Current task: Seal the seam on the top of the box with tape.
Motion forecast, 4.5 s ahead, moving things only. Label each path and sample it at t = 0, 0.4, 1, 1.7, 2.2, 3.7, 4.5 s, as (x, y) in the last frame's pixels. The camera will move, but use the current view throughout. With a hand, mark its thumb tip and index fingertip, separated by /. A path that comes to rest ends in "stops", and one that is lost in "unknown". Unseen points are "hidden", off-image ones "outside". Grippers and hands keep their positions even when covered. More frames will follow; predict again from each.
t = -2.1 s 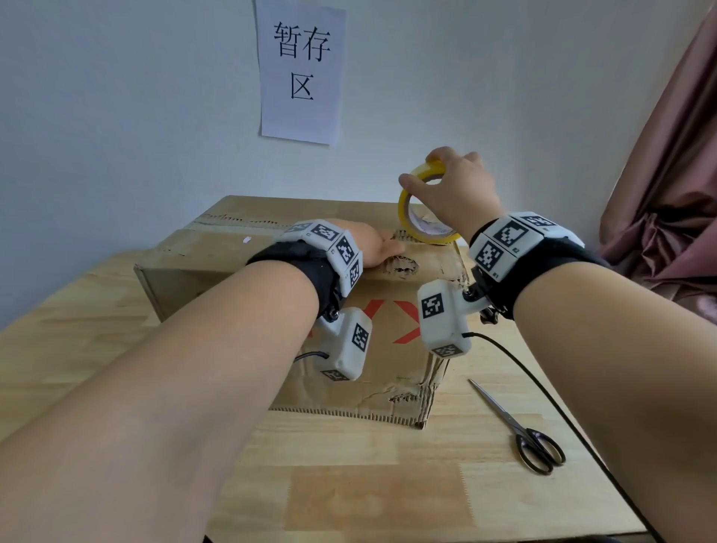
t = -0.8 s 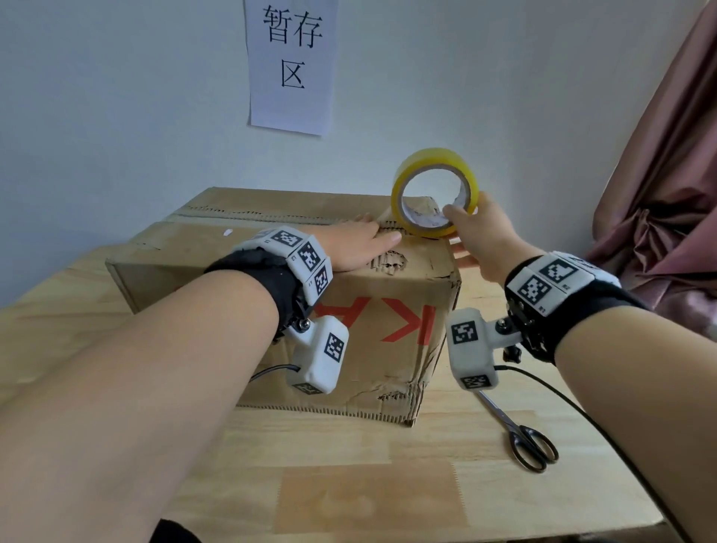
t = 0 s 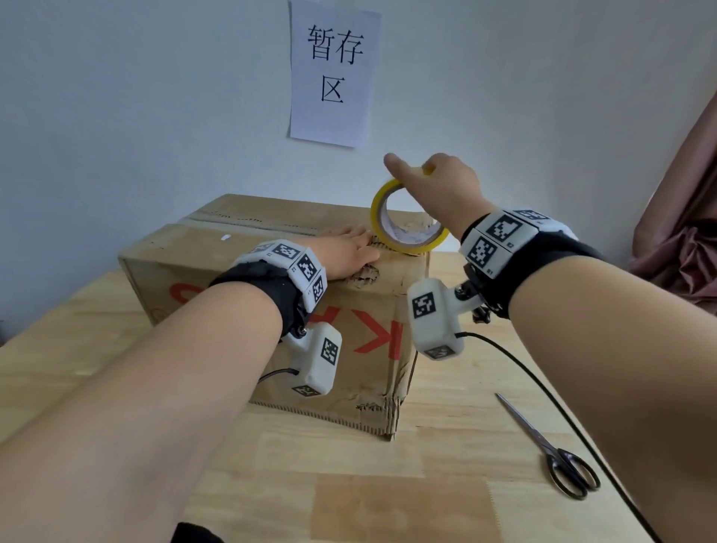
yellow tape roll: (410, 215) (448, 219) (436, 213) (436, 213) (481, 227) (483, 263) (479, 275)
left hand: (374, 247)/(369, 229) (376, 250)/(368, 230) (388, 245)/(385, 238) (402, 245)/(400, 237) (398, 251)/(396, 238) (435, 255)/(416, 235) (434, 258)/(416, 236)
right hand: (389, 159)/(418, 187) (420, 179)/(457, 182) (407, 173)/(427, 176) (403, 172)/(433, 180) (451, 189)/(483, 194) (468, 221)/(497, 232) (470, 233)/(484, 251)

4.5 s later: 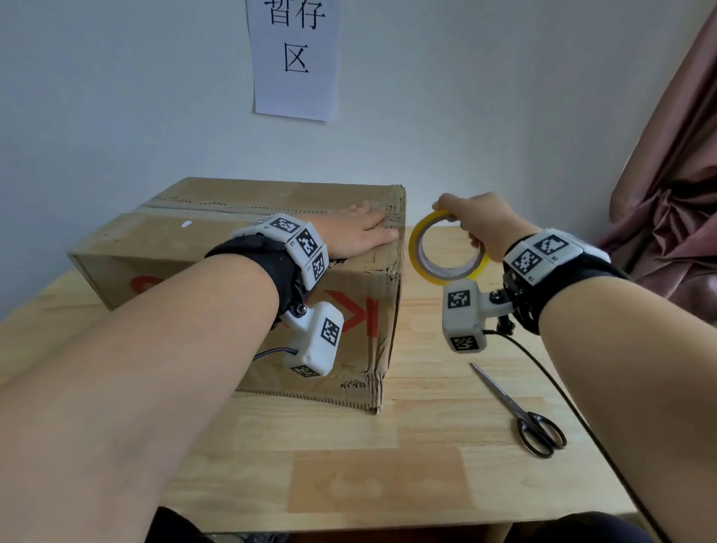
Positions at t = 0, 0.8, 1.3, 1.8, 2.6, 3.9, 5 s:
brown cardboard box: (258, 284) (258, 284) (258, 284) (269, 285) (345, 262) (350, 271) (350, 271)
yellow tape roll: (448, 247) (433, 265) (433, 265) (433, 265) (433, 265) (375, 308) (376, 318)
left hand: (395, 232)/(380, 211) (295, 215)/(302, 207) (349, 226)/(338, 221) (400, 282)/(378, 275) (352, 234)/(362, 223) (357, 238)/(360, 218) (370, 262)/(352, 222)
right hand: (432, 204)/(448, 222) (396, 208)/(387, 219) (402, 216)/(388, 225) (392, 252)/(378, 227) (402, 226)/(385, 218) (367, 274)/(376, 290) (358, 294)/(377, 305)

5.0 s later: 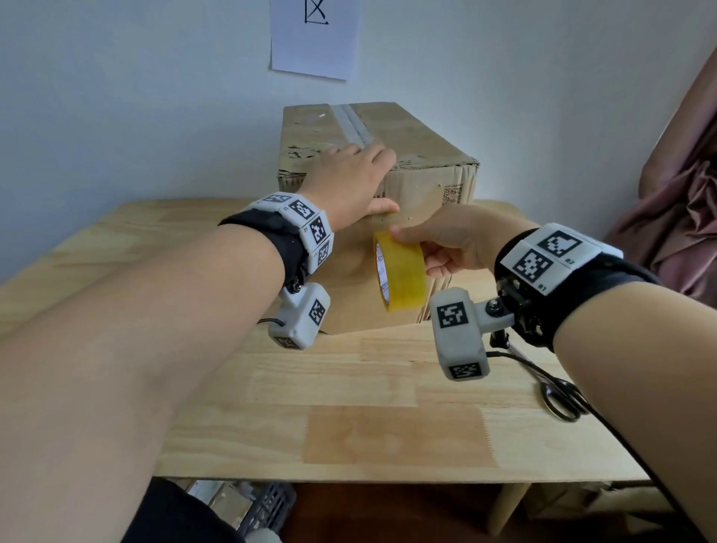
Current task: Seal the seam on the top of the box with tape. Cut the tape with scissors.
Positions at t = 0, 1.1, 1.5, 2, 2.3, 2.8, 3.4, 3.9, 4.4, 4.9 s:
brown cardboard box: (376, 215) (377, 206) (377, 208) (368, 203) stops
yellow tape roll: (400, 270) (374, 261) (374, 261) (374, 261) (374, 261) (374, 261) (374, 261) (358, 252) (356, 252) (358, 259)
black-handled scissors: (546, 382) (546, 382) (546, 382) (546, 382) (549, 380) (543, 275) (471, 200) (391, 212) (395, 216) (422, 212)
left hand: (396, 208)/(378, 166) (377, 193)/(386, 152) (399, 167)/(376, 174) (517, 295)/(514, 296) (496, 325)/(490, 329) (511, 257)/(517, 252) (384, 212)/(348, 170) (357, 202)/(346, 206) (363, 208)/(358, 210) (362, 209)/(355, 233)
right hand: (384, 239)/(403, 252) (406, 182)/(427, 148) (440, 205)/(474, 141) (535, 365)/(553, 362) (569, 399)/(567, 392) (545, 295)/(550, 271) (436, 230)/(467, 213) (387, 237)/(390, 216) (391, 234)/(393, 219) (413, 234)/(420, 226)

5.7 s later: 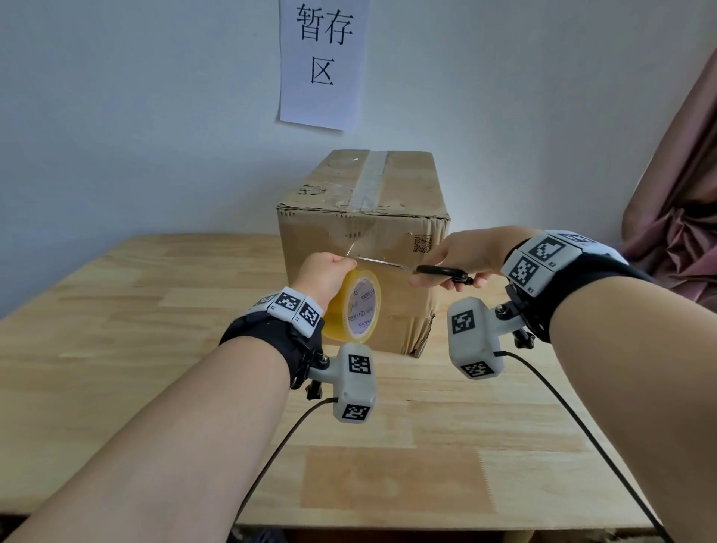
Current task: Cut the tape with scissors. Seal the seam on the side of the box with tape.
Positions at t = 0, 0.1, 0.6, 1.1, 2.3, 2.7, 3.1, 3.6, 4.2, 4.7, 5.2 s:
yellow tape roll: (353, 305) (352, 304) (349, 319) (269, 336) hidden hidden hidden hidden hidden hidden (233, 364)
black-handled scissors: (414, 269) (410, 267) (407, 279) (356, 342) (283, 388) stops
left hand: (356, 258)/(353, 268) (354, 259)/(353, 270) (356, 275)/(354, 283) (273, 304)/(277, 310) (281, 270)/(268, 252) (357, 208)/(357, 204) (360, 233)/(353, 197) (376, 237)/(370, 197) (387, 241)/(378, 209) (381, 216)/(380, 207) (258, 308)/(251, 287)
right hand: (405, 282)/(412, 286) (400, 281)/(407, 286) (401, 297)/(408, 296) (344, 363)/(370, 351) (339, 237)/(336, 228) (356, 218)/(371, 209) (358, 248)/(375, 209) (374, 256)/(385, 201) (379, 248)/(385, 203) (385, 238)/(393, 197) (314, 312)/(309, 307)

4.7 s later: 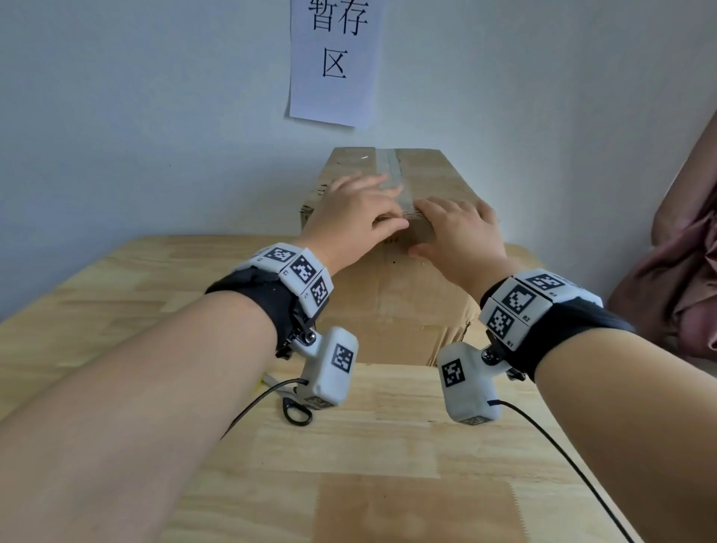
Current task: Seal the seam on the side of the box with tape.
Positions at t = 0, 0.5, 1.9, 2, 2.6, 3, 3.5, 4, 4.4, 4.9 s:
yellow tape roll: hidden (238, 381) (372, 328) (384, 325) (403, 340) (387, 338) (388, 312) (398, 322) (420, 277) (441, 209)
left hand: (405, 220)/(403, 209) (265, 319)/(258, 296) (393, 302)/(395, 257) (406, 296)/(404, 251) (413, 289)/(408, 287) (401, 288)/(397, 289) (380, 253)/(378, 258) (375, 228)/(374, 229) (354, 209)/(350, 212) (350, 178)/(334, 210)
right hand: (408, 244)/(416, 198) (328, 325)/(321, 318) (398, 278)/(402, 284) (408, 272)/(408, 277) (406, 273)/(404, 274) (395, 275)/(394, 274) (382, 287)/(397, 238) (386, 262)/(380, 259) (387, 209)/(394, 220) (387, 179)/(392, 188)

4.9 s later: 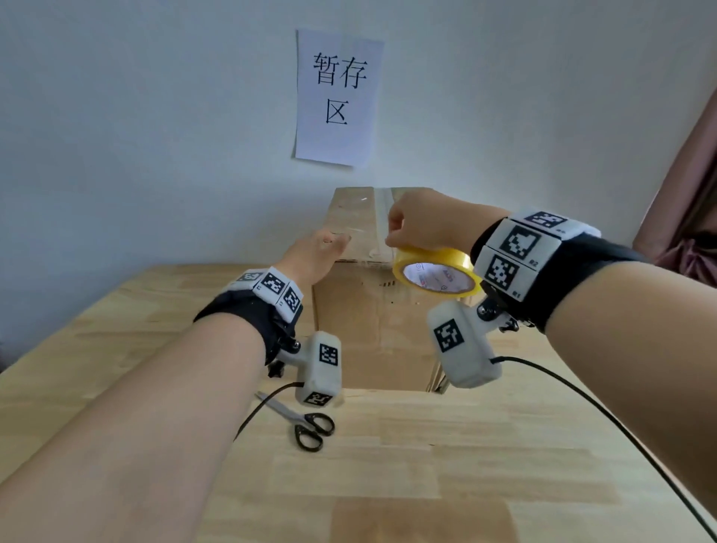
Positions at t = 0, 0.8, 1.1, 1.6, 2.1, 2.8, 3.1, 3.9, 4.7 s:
yellow tape roll: (437, 270) (446, 280) (419, 287) (417, 247) (415, 238) (404, 228) (394, 228) (387, 230) (387, 230)
left hand: (358, 233)/(343, 256) (383, 262)/(372, 270) (354, 251)/(351, 261) (341, 239)/(337, 252) (340, 240)/(324, 267) (336, 243)/(312, 271) (347, 249)/(317, 263) (338, 256)/(319, 275) (337, 274)/(333, 292)
right hand: (390, 236)/(394, 242) (386, 253)/(396, 254) (366, 245)/(396, 251) (384, 209)/(391, 210) (371, 204)/(412, 204) (367, 226)/(411, 187) (368, 248)/(395, 195) (365, 253)/(386, 198) (365, 254)/(386, 199)

